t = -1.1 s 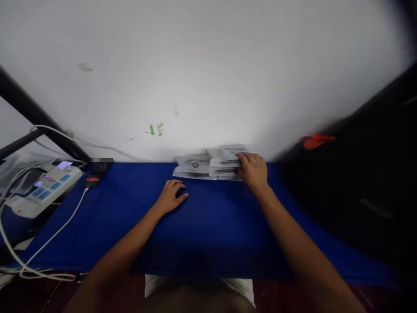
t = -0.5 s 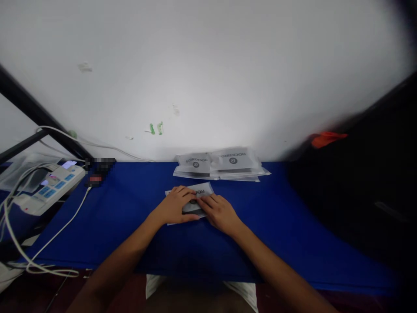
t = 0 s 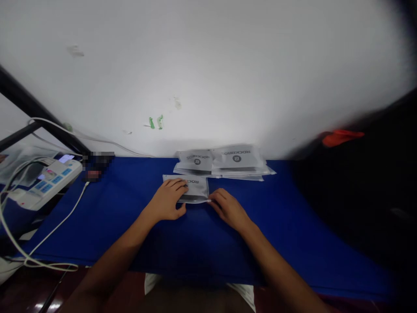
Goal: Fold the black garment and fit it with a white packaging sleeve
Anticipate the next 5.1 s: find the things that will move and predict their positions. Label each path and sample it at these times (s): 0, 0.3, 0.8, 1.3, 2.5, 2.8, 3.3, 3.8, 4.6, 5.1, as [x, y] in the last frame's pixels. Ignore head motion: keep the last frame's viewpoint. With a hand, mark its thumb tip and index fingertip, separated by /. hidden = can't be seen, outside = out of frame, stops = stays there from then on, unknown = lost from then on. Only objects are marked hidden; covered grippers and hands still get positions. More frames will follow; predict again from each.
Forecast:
frosted white logo pouch: [187, 189] [183, 186] [193, 185] [204, 183] [208, 188] [207, 188] [201, 186] [197, 193] [179, 175] [171, 174]
black fabric garment: hidden hidden hidden hidden hidden hidden [192, 200] [199, 206] [213, 216] [218, 218]
left hand: [185, 203]/[192, 190] [199, 208]/[202, 206] [193, 198]/[195, 200] [187, 196]/[190, 196] [194, 201]/[194, 191] [189, 195]/[193, 193] [186, 192]/[190, 187] [174, 194]/[187, 190] [183, 180]/[174, 173] [228, 232]/[225, 199]
right hand: [209, 201]/[207, 200] [205, 206]/[202, 208] [222, 196]/[219, 198] [226, 193]/[223, 191] [229, 203]/[221, 193] [202, 214]/[190, 207] [199, 205]/[195, 187] unknown

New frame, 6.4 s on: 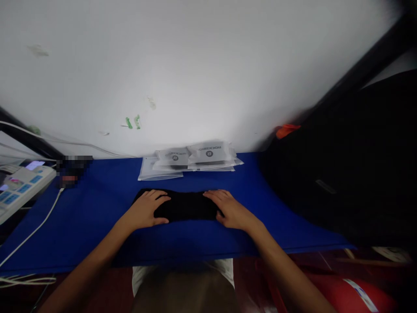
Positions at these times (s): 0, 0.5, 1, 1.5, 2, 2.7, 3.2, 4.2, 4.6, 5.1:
frosted white logo pouch: [210, 154] [210, 154] [210, 154] [210, 154] [210, 154] [210, 151] [179, 191] [169, 193] [182, 191] [183, 195]
black fabric garment: [184, 205] [182, 199] [180, 198] [180, 201] [184, 213] [176, 222] stops
left hand: [168, 218]/[171, 199] [157, 188]/[157, 185] [159, 198]/[160, 193] [151, 211]/[153, 212] [173, 212]/[176, 193] [174, 214]/[174, 189] [167, 204]/[171, 201] [180, 209]/[184, 209] [152, 201]/[156, 201] [173, 211]/[179, 195]
right hand: [220, 213]/[202, 196] [209, 187]/[205, 176] [202, 201]/[198, 195] [212, 212]/[211, 211] [219, 178]/[212, 170] [219, 160]/[214, 153] [193, 200]/[184, 194] [196, 205]/[192, 210] [217, 195]/[210, 199] [201, 219]/[189, 215]

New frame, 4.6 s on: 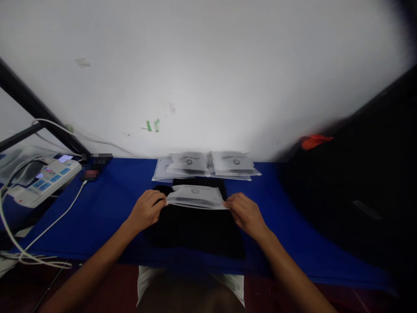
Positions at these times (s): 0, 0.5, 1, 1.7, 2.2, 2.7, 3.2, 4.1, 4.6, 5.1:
frosted white logo pouch: [196, 197] [197, 200] [196, 192] [192, 195] [169, 182] [172, 184] [176, 180] [177, 170] [173, 168] [173, 168]
black fabric garment: hidden hidden hidden [220, 226] [221, 223] [223, 220] [224, 218] [224, 222] [213, 217] [200, 212]
left hand: [165, 203]/[168, 203] [185, 216]/[192, 200] [185, 207]/[196, 194] [166, 204]/[184, 196] [144, 187]/[158, 184] [146, 187]/[160, 185] [155, 186]/[169, 182] [181, 180]/[176, 178] [209, 230]/[216, 204] [185, 218]/[189, 190]
right hand: [232, 205]/[225, 208] [214, 228]/[201, 222] [196, 206]/[188, 195] [231, 246]/[217, 222] [227, 225]/[217, 210] [226, 221]/[219, 209] [228, 221]/[220, 208] [226, 226]/[218, 211] [229, 223]/[212, 208] [234, 217]/[219, 215]

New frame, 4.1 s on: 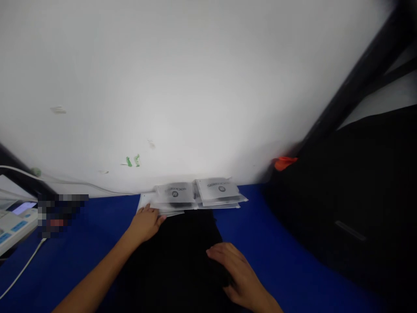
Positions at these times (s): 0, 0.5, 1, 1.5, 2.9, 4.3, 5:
frosted white logo pouch: [158, 208] [149, 213] stops
black fabric garment: [216, 270] [205, 263] [188, 259] [185, 258] [180, 266] [180, 270] [181, 303]
left hand: [165, 216]/[160, 215] [202, 283]/[206, 243] [171, 271]/[173, 230] [149, 245]/[156, 239] [153, 218]/[152, 212] [172, 270]/[170, 234] [170, 271]/[168, 235]
right hand: [220, 275]/[207, 255] [223, 268]/[200, 252] [227, 259]/[210, 259] [234, 254]/[217, 250] [207, 214]/[205, 210] [200, 225]/[193, 220] [180, 203]/[175, 197]

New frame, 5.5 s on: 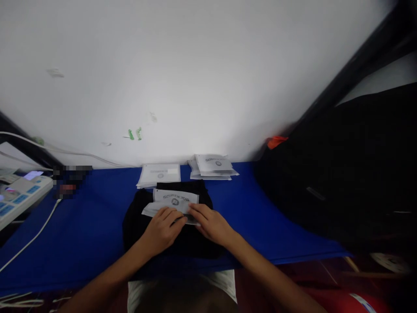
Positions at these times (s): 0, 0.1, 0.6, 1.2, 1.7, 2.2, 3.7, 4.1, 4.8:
frosted white logo pouch: [175, 204] [175, 204] [170, 203] [180, 203] [182, 205] [180, 200] [159, 170] stops
black fabric garment: hidden hidden hidden hidden hidden hidden [193, 197] [182, 205] [171, 206]
left hand: [181, 223]/[187, 222] [181, 221]/[188, 221] [190, 215]/[193, 216] [165, 218]/[165, 206] [168, 214]/[173, 208] [170, 221]/[182, 202] [189, 211]/[190, 183] [165, 215]/[178, 196] [138, 202]/[142, 196]
right hand: [196, 221]/[186, 213] [200, 222]/[193, 218] [200, 217]/[192, 217] [211, 210]/[202, 212] [191, 236]/[174, 228] [181, 215]/[174, 204] [202, 220]/[186, 219] [209, 212]/[197, 212] [217, 217]/[202, 212]

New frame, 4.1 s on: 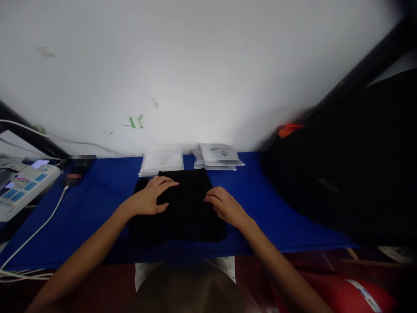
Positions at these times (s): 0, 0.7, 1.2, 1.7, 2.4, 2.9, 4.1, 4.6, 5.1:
frosted white logo pouch: [221, 154] [221, 154] [221, 154] [221, 154] [221, 154] [221, 154] [181, 192] stops
black fabric garment: [186, 196] [175, 196] [180, 198] [180, 201] [180, 206] [178, 206] [183, 222] stops
left hand: [169, 204]/[181, 186] [142, 192]/[146, 185] [161, 186]/[164, 185] [172, 195]/[171, 187] [165, 230]/[166, 223] [166, 209]/[163, 198] [165, 202]/[174, 201] [187, 202]/[190, 197] [184, 200]/[188, 202]
right hand: [213, 202]/[201, 202] [221, 207]/[206, 201] [210, 191]/[205, 189] [195, 186]/[192, 179] [202, 234]/[208, 232] [198, 213]/[202, 213] [192, 201]/[184, 193] [209, 205]/[201, 200] [207, 203]/[209, 209]

